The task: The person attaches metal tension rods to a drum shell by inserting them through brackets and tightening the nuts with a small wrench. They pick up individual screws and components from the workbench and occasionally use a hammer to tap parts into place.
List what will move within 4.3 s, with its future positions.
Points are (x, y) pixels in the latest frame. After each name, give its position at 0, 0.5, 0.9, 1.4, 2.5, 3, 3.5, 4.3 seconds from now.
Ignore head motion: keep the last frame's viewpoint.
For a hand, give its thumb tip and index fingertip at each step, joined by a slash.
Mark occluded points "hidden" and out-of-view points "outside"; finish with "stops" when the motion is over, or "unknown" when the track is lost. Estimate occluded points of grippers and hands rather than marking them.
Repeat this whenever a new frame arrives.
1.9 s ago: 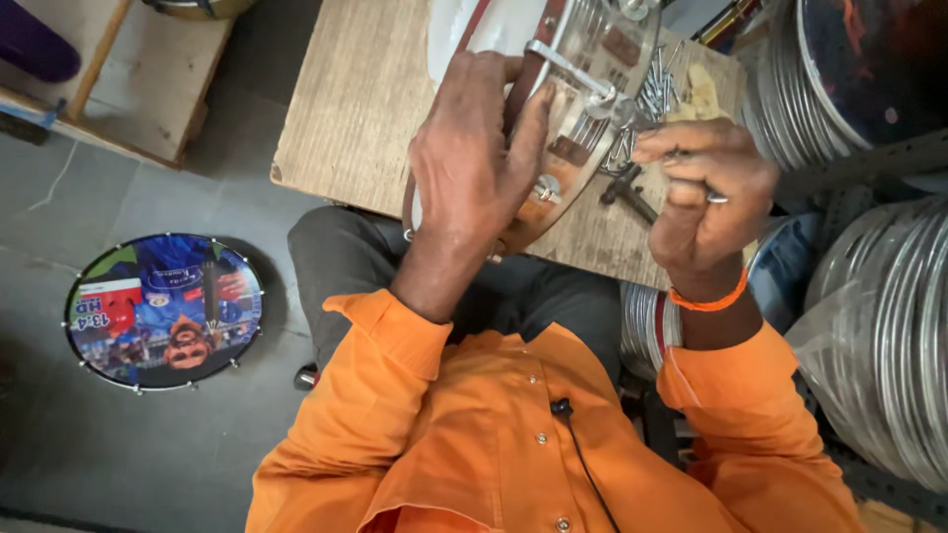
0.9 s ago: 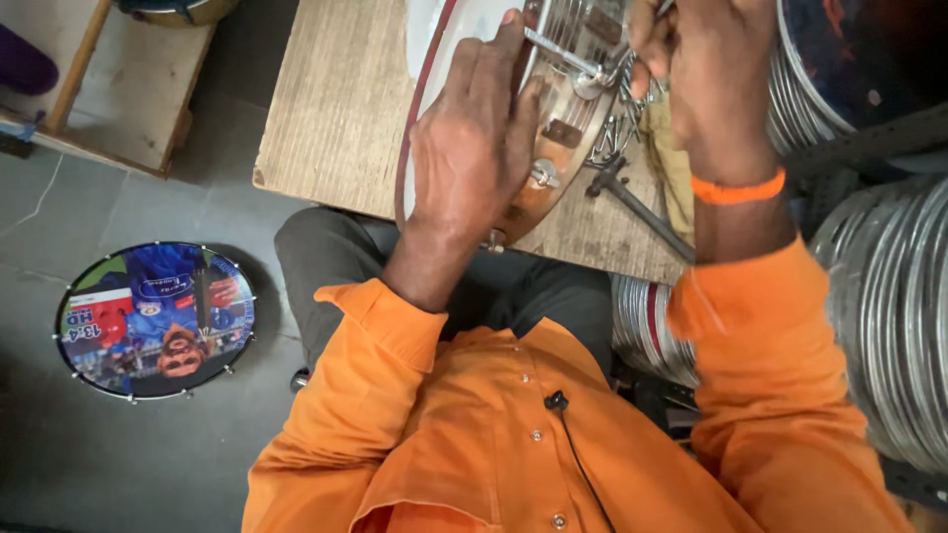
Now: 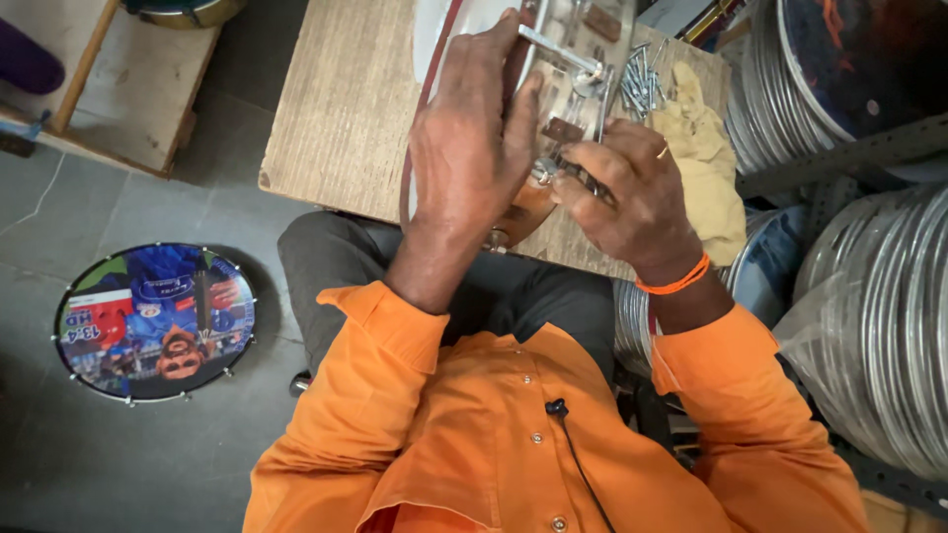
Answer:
metal drum with red rim: (526, 96) (528, 103) (540, 86) (544, 104) (530, 93) (529, 97) (514, 82) (541, 94)
small steel wrench: (600, 130) (643, 92) (642, 91) (622, 132) (630, 179) (608, 151) (611, 157) hidden
left hand: (531, 81)/(507, 20) (520, 100)/(494, 32) (509, 119)/(488, 56) (475, 208)/(454, 167) (495, 138)/(465, 76) (496, 141)/(464, 82) (473, 135)/(437, 77) (468, 227)/(443, 185)
right hand: (554, 187)/(568, 185) (661, 81)/(662, 40) (681, 58)/(657, 58) (601, 135)/(609, 98) (630, 198)/(631, 185) (605, 155)/(603, 162) (625, 175)/(598, 164) (559, 188)/(613, 104)

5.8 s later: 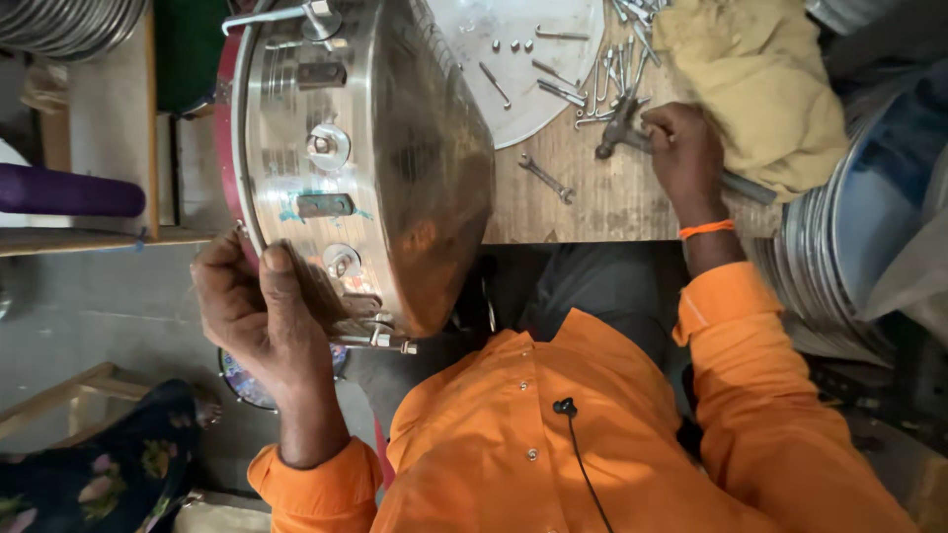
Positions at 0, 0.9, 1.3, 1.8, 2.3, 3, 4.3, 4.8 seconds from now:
metal drum with red rim: (355, 163) (362, 203) (356, 222) (338, 251) (343, 247) (352, 234) (373, 218) (379, 219)
hooked metal tension rod: hidden (622, 27) (473, 274) (325, 278) (334, 282) (345, 268) (357, 257) (353, 251)
left hand: (275, 249)/(259, 247) (318, 277)/(292, 246) (292, 283)/(266, 241) (297, 306)/(287, 271) (298, 291)/(278, 281) (302, 275)/(286, 264) (306, 276)/(294, 250) (345, 278)/(282, 247)
right hand: (651, 129)/(647, 116) (618, 27)/(613, 14) (507, 261)/(519, 266) (324, 295)/(341, 274) (357, 314)/(360, 213) (369, 302)/(363, 218) (374, 298)/(377, 244) (368, 277)/(369, 199)

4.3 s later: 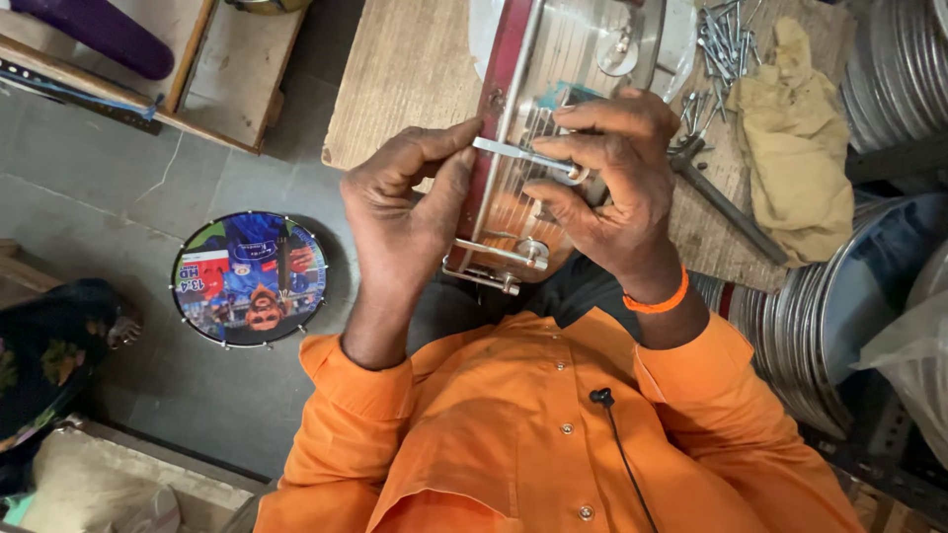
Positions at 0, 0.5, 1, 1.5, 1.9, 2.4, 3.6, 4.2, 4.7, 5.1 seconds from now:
metal drum with red rim: (560, 121) (571, 122) (573, 112) (566, 119) (567, 123) (567, 117) (551, 76) (558, 77) (566, 79) (567, 90)
hooked metal tension rod: (524, 154) (527, 146) (525, 137) (527, 141) (532, 149) (524, 148) (496, 155) (502, 157) (506, 140) (501, 139)
small metal nut: hidden hidden hidden hidden hidden hidden hidden hidden (773, 100) (743, 162)
left hand: (466, 155)/(471, 125) (499, 172)/(473, 114) (500, 162)/(471, 105) (474, 113)/(460, 145) (475, 132)/(471, 171) (510, 165)/(470, 121) (484, 160)/(446, 130) (489, 162)/(457, 129) (492, 149)/(459, 120) (493, 151)/(454, 122)
right hand: (519, 200)/(544, 149) (523, 178)/(583, 96) (527, 148)/(555, 145) (531, 154)/(555, 140) (524, 164)/(551, 150) (523, 163)/(546, 147) (691, 180)/(695, 158) (695, 129)/(692, 127) (780, 104)/(778, 93) (751, 154)/(753, 147)

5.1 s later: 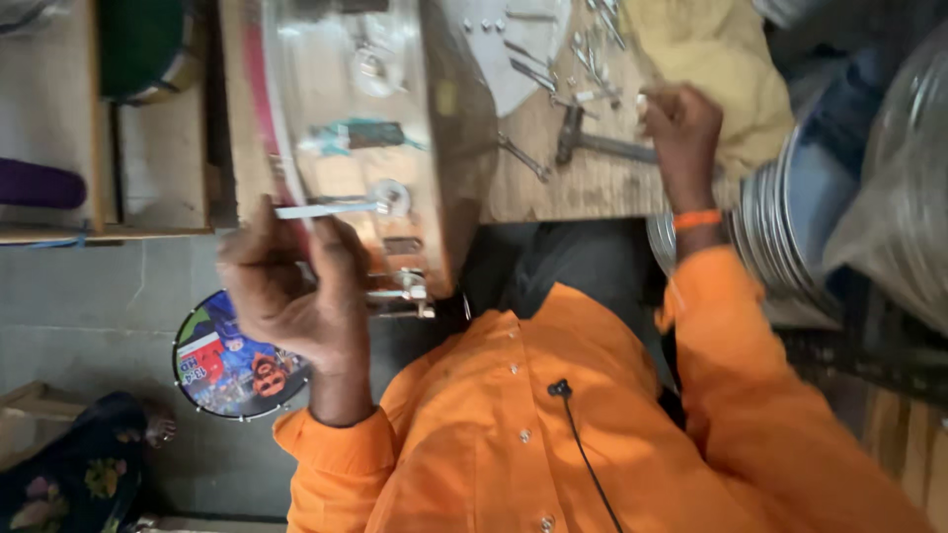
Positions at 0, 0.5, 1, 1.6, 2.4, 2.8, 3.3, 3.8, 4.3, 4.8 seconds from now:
metal drum with red rim: (378, 133) (382, 161) (383, 165) (380, 170) (382, 172) (383, 170) (383, 170) (376, 167) (382, 162) (374, 169)
small steel wrench: (521, 157) (521, 157) (521, 157) (521, 157) (521, 157) (521, 157) (521, 157) (521, 157) (540, 162) (564, 157)
hooked metal tension rod: (329, 209) (348, 201) (358, 195) (357, 197) (359, 196) (358, 200) (361, 200) (353, 196) (359, 194) (361, 192)
small metal nut: (641, 101) (428, 193) (428, 189) (427, 192) (434, 186) (426, 196) (420, 202) (420, 193) stops
left hand: (323, 226)/(271, 213) (336, 219)/(280, 198) (343, 217)/(289, 196) (343, 216)/(289, 199) (346, 217)/(288, 199) (345, 216)/(288, 198) (348, 217)/(289, 200) (340, 213)/(280, 196) (345, 211)/(285, 193) (347, 207)/(286, 189)
right hand: (646, 89)/(647, 81) (433, 203)/(436, 184) (422, 206)/(433, 175) (424, 215)/(423, 175) (441, 200)/(433, 169) (420, 234)/(432, 171) (407, 231)/(419, 182) (539, 97)/(548, 87) (535, 170)/(537, 156) (569, 170)/(564, 147)

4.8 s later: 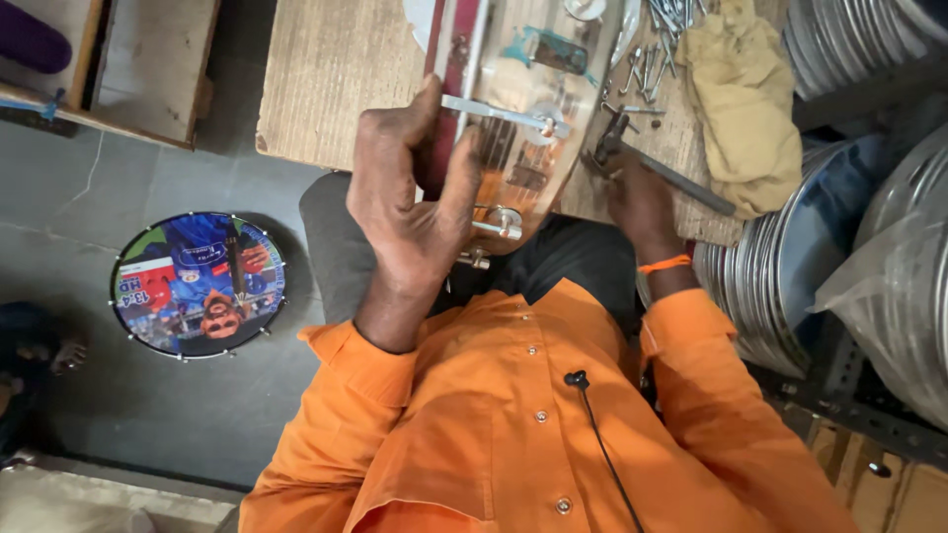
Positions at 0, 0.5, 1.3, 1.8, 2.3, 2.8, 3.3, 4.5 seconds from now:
metal drum with red rim: (521, 95) (519, 102) (512, 105) (513, 105) (507, 105) (510, 98) (506, 100) (497, 103)
small steel wrench: (601, 169) (756, 112) (658, 208) (604, 190) (641, 98) (649, 187) (613, 211) (610, 192)
small metal nut: (561, 130) (573, 134) (572, 136) (582, 139) (578, 139) (584, 135) (575, 144) (576, 141)
left hand: (471, 127)/(430, 85) (485, 132)/(446, 87) stops
right hand: (607, 181)/(610, 158) (778, 119)/(778, 125) (638, 244)/(659, 233) (583, 217)/(594, 239) (676, 68)/(684, 57) (645, 210)/(650, 206) (585, 248)/(587, 257) (585, 217)/(578, 222)

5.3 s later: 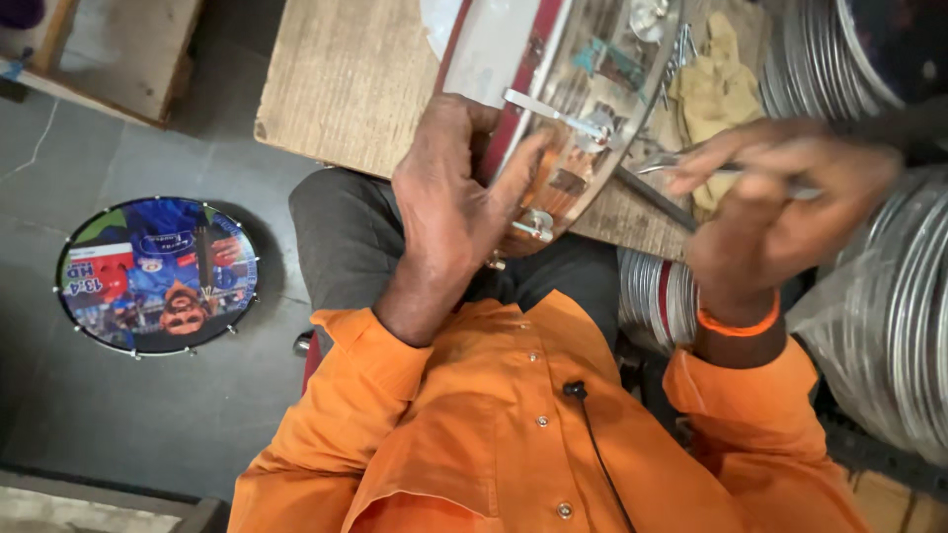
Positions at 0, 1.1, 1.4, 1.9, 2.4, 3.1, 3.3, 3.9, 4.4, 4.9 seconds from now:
small steel wrench: (718, 170) (682, 193) (633, 202) (685, 76) (660, 179) (684, 90) (715, 167) (635, 203) (721, 178) (637, 204)
hooked metal tension rod: (555, 114) (568, 123) (571, 120) (551, 113) (556, 109) (565, 135) (565, 116) (570, 121) (573, 116) (569, 123)
small metal nut: (613, 141) (625, 150) (627, 146) (610, 134) (616, 135) (623, 152) (624, 142) (629, 146) stops
left hand: (542, 136)/(489, 129) (548, 144)/(515, 124) (554, 140)/(513, 121) (536, 128)/(499, 119) (540, 126)/(502, 114) (549, 148)/(510, 131) stops
right hand: (754, 170)/(766, 145) (705, 198)/(711, 180) (594, 233)/(598, 243) (746, 17)/outside (652, 181)/(659, 186) (762, 7)/outside (786, 225)/(744, 200) (583, 250)/(619, 255) (814, 230)/(758, 231) (604, 213)/(619, 207)

